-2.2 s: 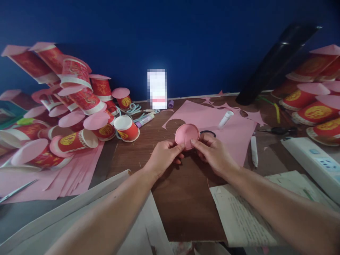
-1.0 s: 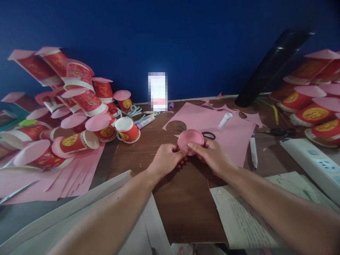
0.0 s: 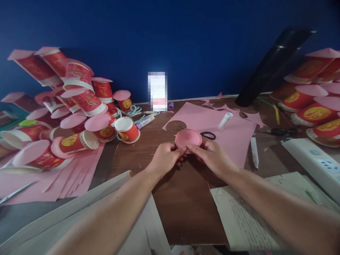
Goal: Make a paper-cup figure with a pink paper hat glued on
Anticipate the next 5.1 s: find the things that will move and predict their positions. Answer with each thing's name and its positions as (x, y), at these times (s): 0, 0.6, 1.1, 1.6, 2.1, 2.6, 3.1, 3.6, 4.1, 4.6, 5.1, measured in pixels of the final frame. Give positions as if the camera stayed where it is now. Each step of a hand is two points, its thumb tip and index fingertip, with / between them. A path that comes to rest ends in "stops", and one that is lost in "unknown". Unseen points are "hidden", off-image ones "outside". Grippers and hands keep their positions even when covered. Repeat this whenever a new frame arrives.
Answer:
pink paper cone hat: (189, 140) (187, 138) (187, 142) (185, 140) (185, 141) (184, 140) (179, 134) (187, 139) stops
left hand: (190, 146)/(186, 154) (188, 147)/(183, 152) (190, 148)/(187, 151) (190, 148)/(185, 153) (187, 147)/(185, 153) (187, 145)/(185, 151) (184, 142)/(182, 148) (190, 147)/(186, 154) stops
right hand: (188, 145)/(190, 149) (187, 146)/(187, 148) (188, 148)/(187, 149) (189, 146)/(189, 149) (188, 147)/(189, 150) (188, 147)/(186, 148) (189, 146)/(188, 145) (188, 145)/(189, 149) (188, 144)/(186, 142) (190, 143)/(188, 145) (190, 142)/(187, 145)

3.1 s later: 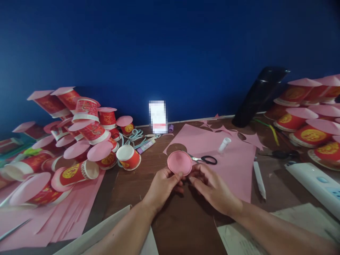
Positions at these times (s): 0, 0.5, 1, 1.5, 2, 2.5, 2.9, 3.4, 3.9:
pink paper cone hat: (180, 163) (189, 173) (191, 176) (191, 174) (192, 173) (192, 176) (187, 172) (184, 181) (184, 181)
left hand: (185, 172)/(184, 176) (192, 177)/(188, 183) (194, 182)/(189, 188) (194, 180)/(190, 186) (193, 179)/(189, 186) (193, 180)/(191, 186) (185, 174)/(181, 175) (169, 166)/(166, 155) (140, 154)/(111, 140)
right hand: (190, 176)/(189, 174) (190, 175)/(191, 177) (189, 174)/(187, 170) (191, 173)/(189, 174) (191, 172)/(189, 174) (191, 172)/(188, 172) (193, 171)/(195, 161) (198, 170)/(199, 159) (198, 171)/(198, 162)

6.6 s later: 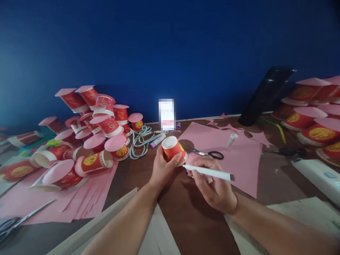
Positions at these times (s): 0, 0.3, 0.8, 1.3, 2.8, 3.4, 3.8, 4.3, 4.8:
white pen: (226, 177) (212, 188) (201, 158) (207, 154) (202, 151) stops
purple glue stick: (158, 140) (158, 140) (158, 140) (158, 140) (181, 168) (200, 196) (196, 186) (197, 182) (197, 178)

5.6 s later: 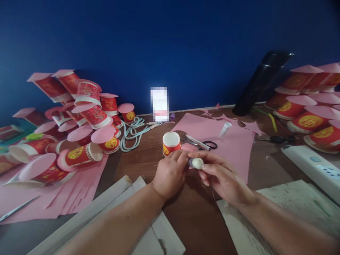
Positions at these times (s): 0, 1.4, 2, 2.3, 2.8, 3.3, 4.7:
purple glue stick: (195, 163) (198, 166) (198, 171) (197, 170) (195, 168) (195, 167) (151, 144)
left hand: (185, 163)/(191, 157) (187, 164)/(192, 163) (186, 171)/(194, 170) (185, 172)/(193, 171) (185, 170)/(191, 169) (185, 171)/(191, 168) (164, 140)/(158, 136)
right hand: (201, 165)/(191, 155) (203, 170)/(197, 158) (201, 175)/(197, 165) (199, 171)/(197, 166) (199, 168)/(196, 164) (196, 165)/(194, 164) (186, 138)/(187, 138)

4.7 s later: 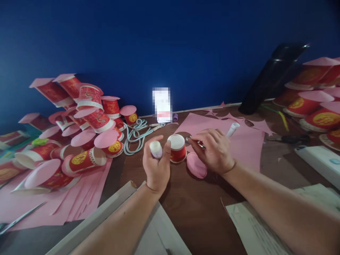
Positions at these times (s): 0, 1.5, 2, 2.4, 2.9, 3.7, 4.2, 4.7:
purple glue stick: (156, 149) (161, 146) (162, 147) (165, 147) (171, 147) stops
left hand: (169, 144)/(162, 139) (172, 140)/(170, 139) (173, 142)/(169, 140) (182, 146)/(169, 138) (187, 150)/(173, 138) stops
right hand: (192, 141)/(193, 141) (191, 142)/(191, 142) (189, 144)/(189, 146) (191, 143)/(191, 145) (193, 142)/(191, 145) (189, 145)/(190, 145) stops

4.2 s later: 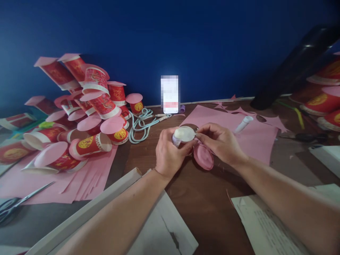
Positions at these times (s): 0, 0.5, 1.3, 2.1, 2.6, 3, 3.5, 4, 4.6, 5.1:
purple glue stick: (177, 137) (178, 137) (183, 140) (183, 142) (184, 142) (184, 143) (186, 145) stops
right hand: (196, 134)/(197, 134) (199, 136)/(198, 135) (198, 134)/(199, 131) (198, 132)/(196, 128) (198, 132)/(195, 127) (199, 137)/(191, 128) (200, 137)/(193, 131) (203, 133)/(193, 131) (204, 125)/(203, 124) (202, 129)/(201, 128)

